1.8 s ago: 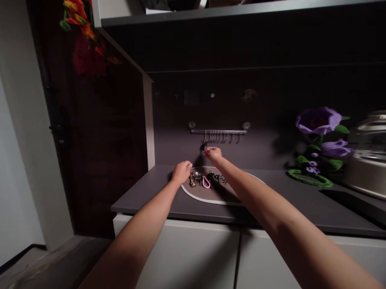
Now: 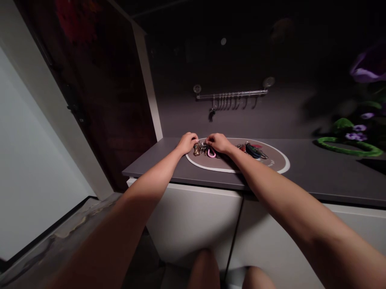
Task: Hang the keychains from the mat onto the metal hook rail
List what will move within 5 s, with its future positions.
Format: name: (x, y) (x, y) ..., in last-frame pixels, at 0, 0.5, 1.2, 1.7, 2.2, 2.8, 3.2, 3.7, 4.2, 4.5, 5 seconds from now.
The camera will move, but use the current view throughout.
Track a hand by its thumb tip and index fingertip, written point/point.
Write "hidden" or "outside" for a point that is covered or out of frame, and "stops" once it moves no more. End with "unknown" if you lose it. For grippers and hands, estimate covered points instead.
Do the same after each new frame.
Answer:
keychain with gold charm: (197, 149) (197, 146) (203, 140) (203, 139) (207, 135) (211, 132) (218, 118) (218, 114) (217, 116) (214, 119) (216, 121)
left hand: (197, 140)/(198, 142) (199, 136)/(201, 137) (200, 135)/(204, 136) (202, 135)/(203, 131) (202, 134)/(203, 132) (202, 135)/(204, 138) stops
right hand: (206, 142)/(206, 144) (207, 136)/(205, 137) (205, 135)/(206, 136) (205, 133)/(207, 133) (210, 126)/(213, 126) (219, 117)/(219, 118) (225, 104)/(225, 103) (225, 102)/(224, 101) (224, 104)/(223, 104) (224, 107)/(224, 107) (225, 112)/(225, 110)

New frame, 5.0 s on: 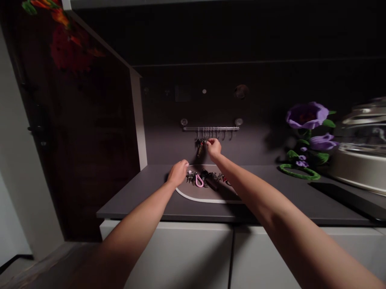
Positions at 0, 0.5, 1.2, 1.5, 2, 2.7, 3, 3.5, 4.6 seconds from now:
left hand: (186, 165)/(189, 167) (188, 168)/(190, 170) (193, 172)/(192, 174) (191, 172)/(191, 174) (189, 168)/(189, 170) (187, 164)/(189, 166) (186, 163)/(188, 166) (187, 162)/(188, 164) (190, 159)/(189, 161)
right hand: (207, 142)/(207, 140) (200, 158)/(200, 157) (199, 170)/(198, 171) (198, 170)/(197, 171) (198, 170)/(197, 170) (197, 170)/(196, 170) (197, 169)/(196, 169) (193, 173)/(193, 167) (195, 164)/(194, 164)

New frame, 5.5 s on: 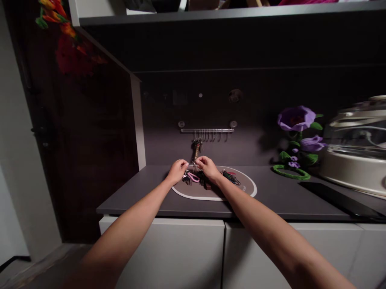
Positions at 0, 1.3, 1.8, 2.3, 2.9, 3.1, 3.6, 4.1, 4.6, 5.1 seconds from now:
bunch of metal keys: (194, 167) (202, 146) stops
small keyring with dark keys: hidden (187, 180) (187, 180) (187, 180) (187, 180) (186, 180) (188, 178) (186, 171) stops
left hand: (188, 164)/(188, 166) (186, 166)/(187, 169) (186, 166)/(187, 169) (186, 169)/(187, 170) (182, 181)/(187, 177) (183, 181)/(188, 177) (186, 175)/(187, 175) (186, 167)/(186, 167) (187, 164)/(187, 164) (189, 165)/(188, 165)
right hand: (196, 160)/(197, 162) (204, 138)/(203, 140) (205, 140)/(205, 142) unknown

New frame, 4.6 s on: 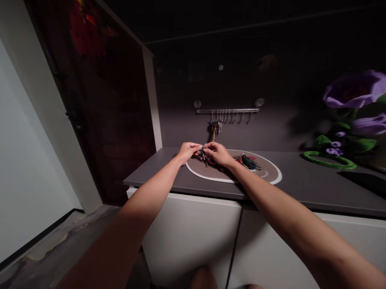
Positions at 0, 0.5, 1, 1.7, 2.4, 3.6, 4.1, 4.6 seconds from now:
small keyring with dark keys: (203, 155) (204, 154) (207, 153) (224, 127) (225, 123) (222, 125) stops
left hand: (204, 146)/(203, 147) (206, 147)/(205, 148) (207, 149)/(206, 150) (203, 150)/(204, 153) (203, 150)/(204, 154) (201, 151)/(204, 153) (203, 158)/(203, 156) (201, 156)/(201, 157)
right hand: (204, 150)/(204, 149) (205, 149)/(206, 150) (210, 145)/(210, 147) (226, 123)/(225, 125) (226, 119)/(224, 121) (225, 122)/(223, 125) (217, 146)/(214, 147) (212, 151)/(210, 151)

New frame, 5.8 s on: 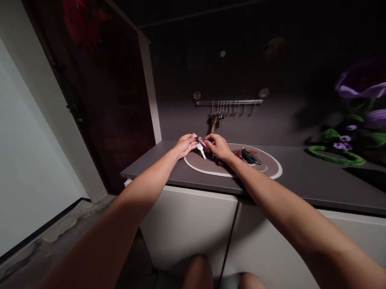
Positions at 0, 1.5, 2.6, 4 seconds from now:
keychain with pink loop: (203, 145) (203, 143) (210, 142) (225, 122)
left hand: (196, 133)/(197, 137) (198, 131)/(196, 135) (205, 138)/(202, 137) (203, 142)/(204, 146)
right hand: (206, 141)/(204, 141) (206, 136)/(206, 136) (214, 128)/(212, 130) (231, 109)/(229, 112)

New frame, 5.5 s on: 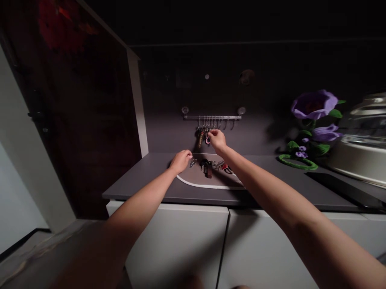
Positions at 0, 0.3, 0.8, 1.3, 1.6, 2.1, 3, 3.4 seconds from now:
small keyring with silver key: (193, 163) (193, 163) (192, 163) (192, 163) (192, 162) (196, 160) (221, 134) (218, 131)
left hand: (191, 156)/(193, 157) (191, 159)/(193, 157) (192, 161)/(194, 161) (192, 160)/(193, 161) (194, 157)/(194, 158) (197, 156)/(196, 156) (205, 142)/(206, 146) (202, 147)/(203, 150)
right hand: (208, 133)/(208, 131) (202, 152)/(201, 151) (201, 159)/(199, 158) (199, 160)/(197, 159) (195, 160)/(196, 160) (198, 155)/(197, 156) (219, 128)/(220, 129) (219, 123)/(219, 124)

